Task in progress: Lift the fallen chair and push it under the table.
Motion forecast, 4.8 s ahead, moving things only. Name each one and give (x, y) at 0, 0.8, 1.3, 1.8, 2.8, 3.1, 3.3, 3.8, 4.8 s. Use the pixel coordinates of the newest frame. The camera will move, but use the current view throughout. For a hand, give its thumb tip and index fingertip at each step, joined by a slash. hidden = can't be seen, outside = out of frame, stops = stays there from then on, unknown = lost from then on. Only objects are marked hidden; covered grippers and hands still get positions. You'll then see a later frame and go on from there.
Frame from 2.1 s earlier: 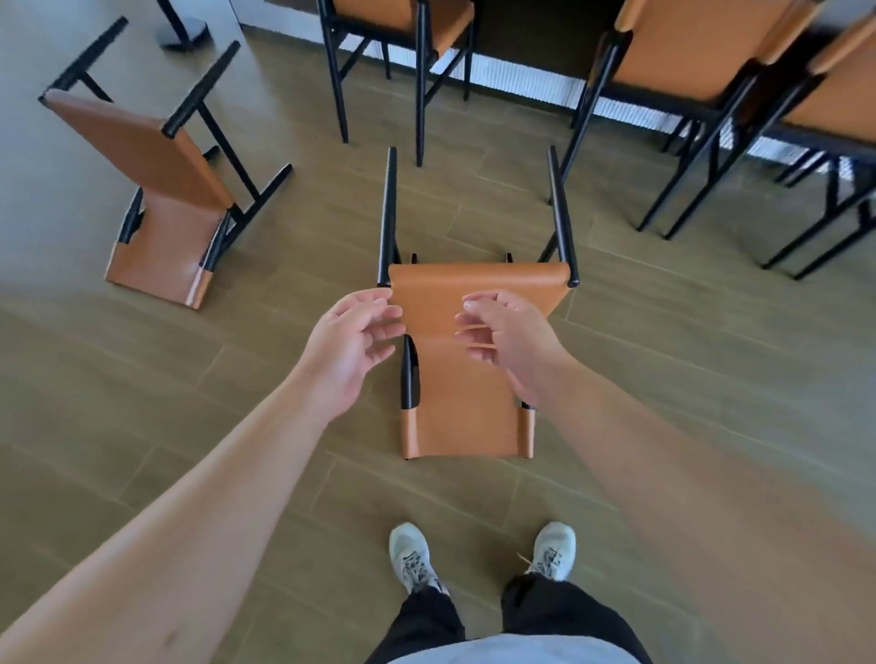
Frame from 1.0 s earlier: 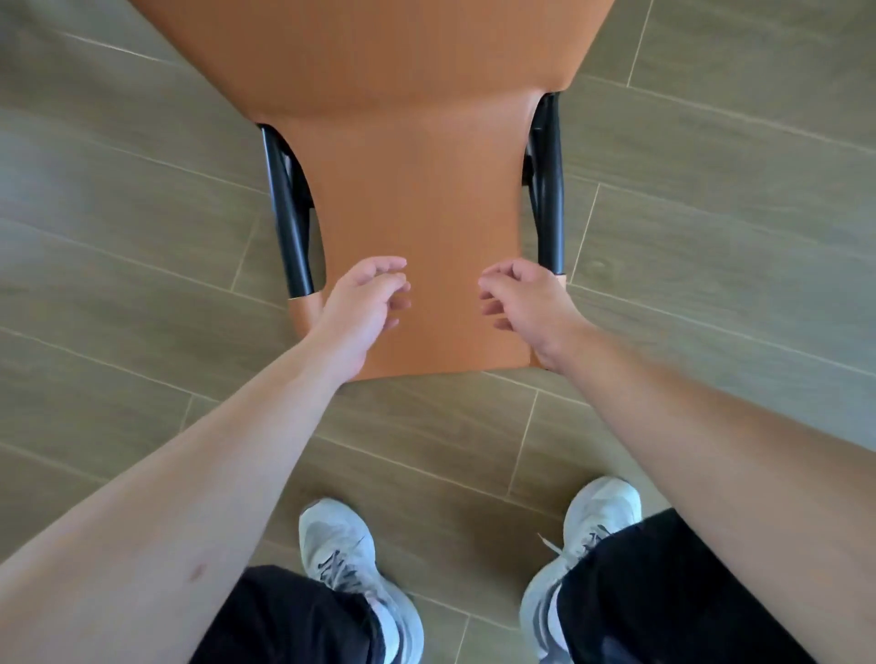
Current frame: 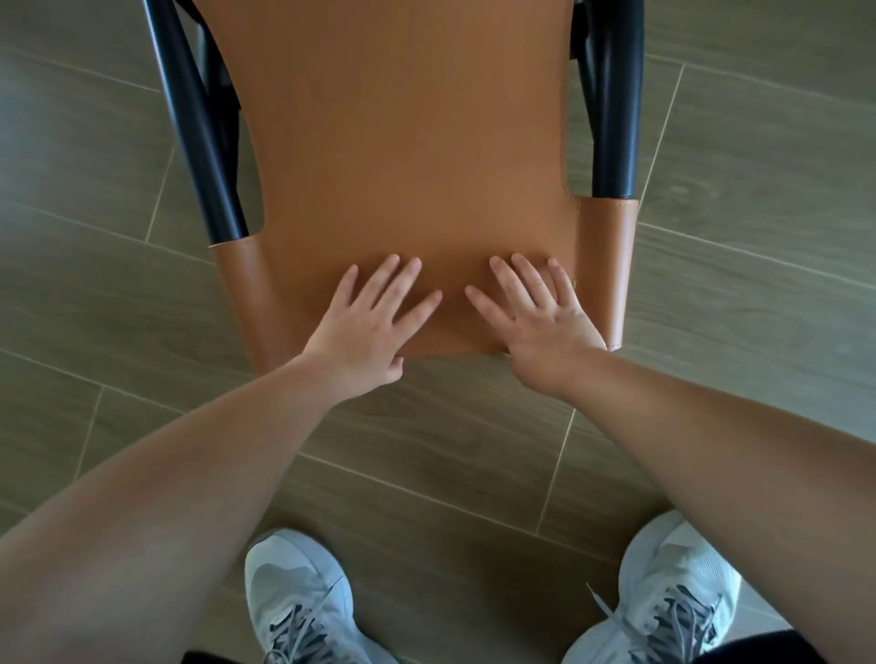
orange leather chair with black frame: (404, 116) (413, 107) (412, 87) outside hidden hidden hidden hidden hidden
left hand: (397, 364)/(429, 289) (350, 362)/(407, 291) (334, 360)/(403, 292) (222, 320)/(345, 175) unknown
right hand: (517, 341)/(474, 277) (515, 338)/(479, 284) (526, 342)/(482, 288) (620, 287)/(538, 155) unknown

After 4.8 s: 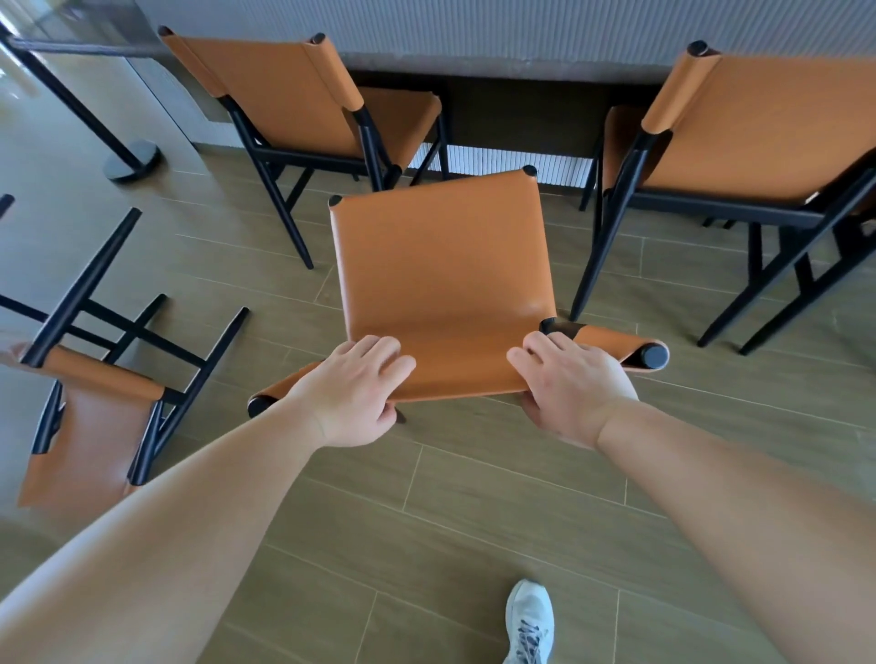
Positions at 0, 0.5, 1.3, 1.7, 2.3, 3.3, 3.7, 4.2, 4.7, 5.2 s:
orange leather chair with black frame: (448, 301) (445, 262) (429, 215) (424, 215) (423, 228) (407, 280) (435, 306) (438, 326) (424, 346) (418, 386)
left hand: (379, 404)/(392, 372) (388, 339)/(416, 280) (391, 265)/(417, 213) (384, 257)/(412, 218) (356, 280)/(384, 276) (331, 368)/(367, 359) (360, 398)/(386, 394) (357, 431)/(383, 414) (358, 460)/(389, 448) (317, 490)/(354, 487)
right hand: (526, 393)/(523, 367) (503, 319)/(488, 272) (482, 246)/(476, 201) (496, 246)/(489, 217) (532, 258)/(505, 259) (520, 357)/(488, 343) (548, 401)/(514, 382) (539, 427)/(508, 406) (532, 463)/(510, 447) (506, 540)/(475, 508)

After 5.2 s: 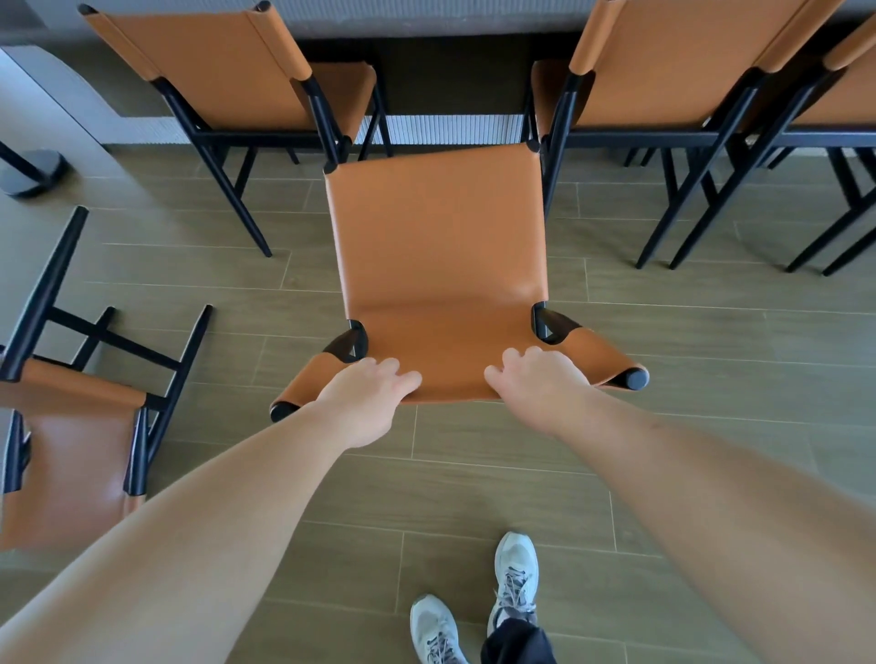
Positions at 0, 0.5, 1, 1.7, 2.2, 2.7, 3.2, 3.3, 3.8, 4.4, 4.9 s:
orange leather chair with black frame: (445, 288) (444, 261) (455, 233) (439, 194) (436, 189) (428, 177) (411, 141) (409, 131) (411, 77) (416, 32) (409, 1)
left hand: (376, 391)/(405, 384) (395, 350)/(409, 296) (396, 297)/(402, 234) (397, 224)/(399, 169) (361, 225)/(385, 176) (292, 208)/(327, 202) (284, 141)/(314, 133) (287, 125)/(313, 111) (294, 57)/(302, 37) (316, 22)/outside outside
right hand: (539, 389)/(508, 375) (500, 341)/(502, 312) (489, 287)/(481, 239) (480, 217)/(471, 169) (534, 212)/(500, 178) (567, 184)/(529, 166) (539, 135)/(506, 110) (533, 119)/(506, 89) (521, 48)/(501, 18) outside outside

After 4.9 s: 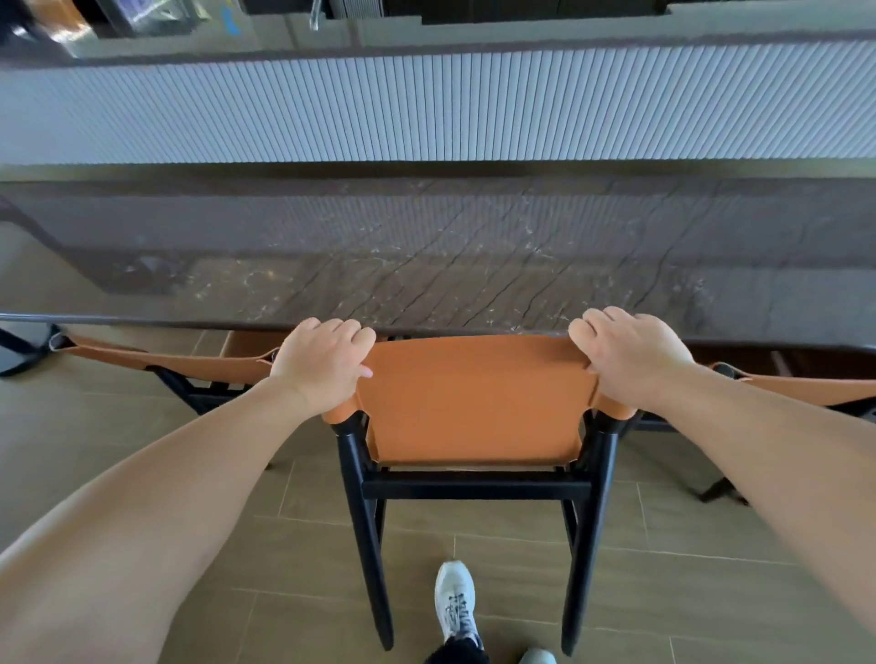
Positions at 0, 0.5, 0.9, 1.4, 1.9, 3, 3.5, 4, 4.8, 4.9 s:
orange leather chair with black frame: (476, 431) (469, 388) (502, 356) (503, 342) (499, 333) (472, 373) (496, 385) (537, 384) (489, 354) (481, 351)
left hand: (356, 374)/(344, 356) (361, 341)/(351, 319) (393, 315)/(386, 297) (400, 301)/(393, 285) (401, 300)/(393, 282) (386, 345)/(381, 336) (405, 378)/(398, 370) (432, 396)/(434, 380) (390, 340)/(391, 325) (385, 337)/(384, 322)
right hand: (594, 359)/(582, 336) (579, 325)/(580, 309) (601, 305)/(599, 292) (603, 300)/(598, 287) (596, 296)/(594, 286) (572, 359)/(563, 352) (612, 372)/(586, 364) (657, 375)/(628, 368) (589, 353)/(563, 340) (580, 355)/(556, 344)

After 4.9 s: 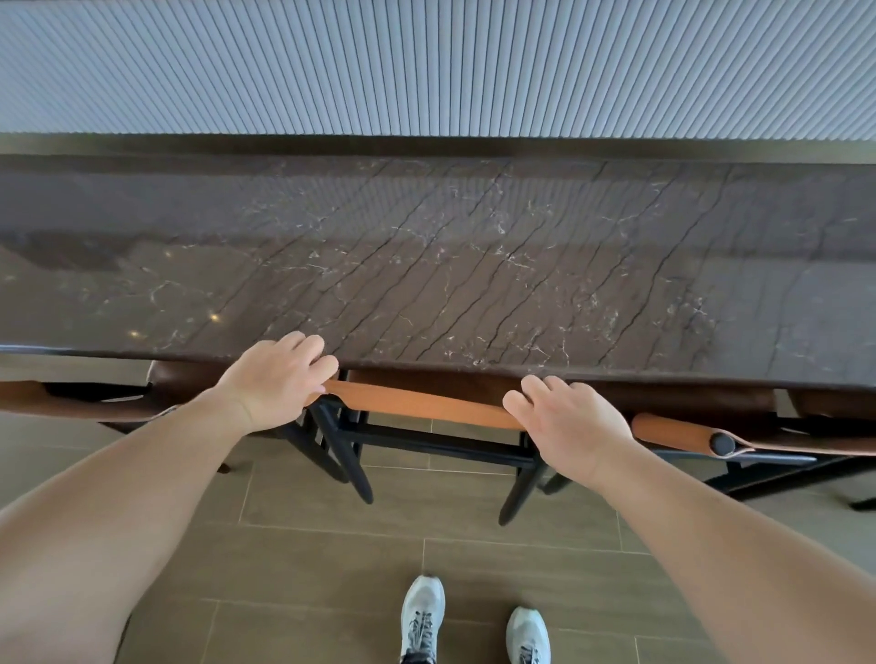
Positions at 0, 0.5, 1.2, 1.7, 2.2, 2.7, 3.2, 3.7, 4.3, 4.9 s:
orange leather chair with black frame: (427, 413) (429, 432) (427, 446) (431, 433) (448, 424) (447, 425) (445, 418) (449, 422) (452, 421) (459, 427)
left hand: (309, 391)/(304, 376) (261, 442)/(291, 431) (261, 471)/(291, 465) (285, 454)/(309, 445) (306, 458)/(338, 439) (308, 446)/(338, 434) (332, 423)/(341, 413) (343, 430)/(346, 426) (356, 440)/(360, 410) (370, 510)/(369, 493)
right hand: (550, 421)/(520, 405) (537, 475)/(508, 453) (533, 507)/(504, 488) (550, 460)/(522, 448) (581, 434)/(549, 421) (585, 450)/(558, 437) (563, 434)/(538, 426) (577, 436)/(550, 427) (568, 440)/(548, 423) (467, 483)/(456, 443)

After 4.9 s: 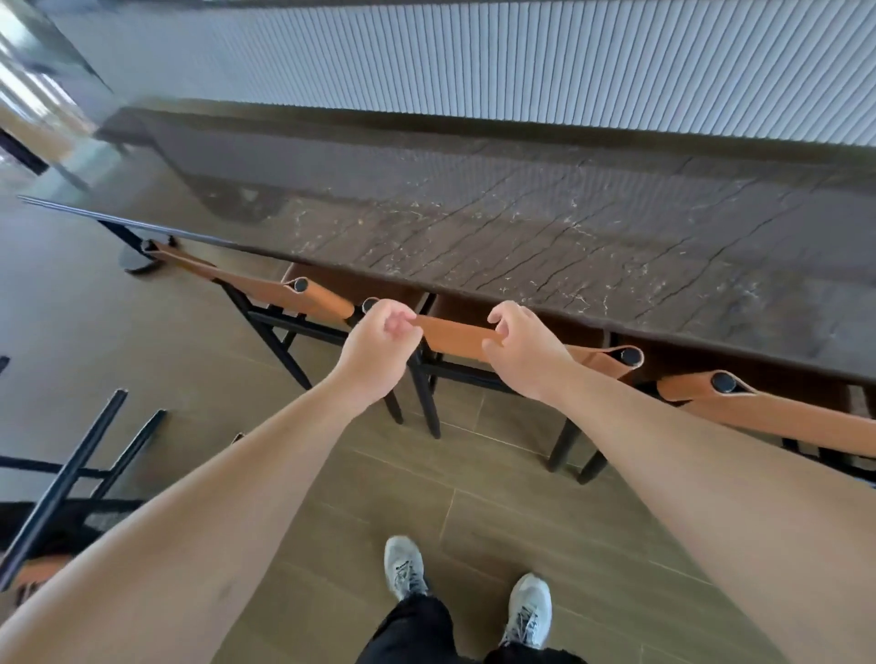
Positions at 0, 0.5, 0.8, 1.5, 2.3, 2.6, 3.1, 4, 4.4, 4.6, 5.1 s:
left hand: (416, 324)/(418, 316) (349, 345)/(356, 339) (239, 390)/(263, 373) outside outside outside unknown
right hand: (486, 335)/(485, 310) (434, 349)/(432, 341) (326, 383)/(320, 378) (51, 552)/(74, 520) outside outside unknown

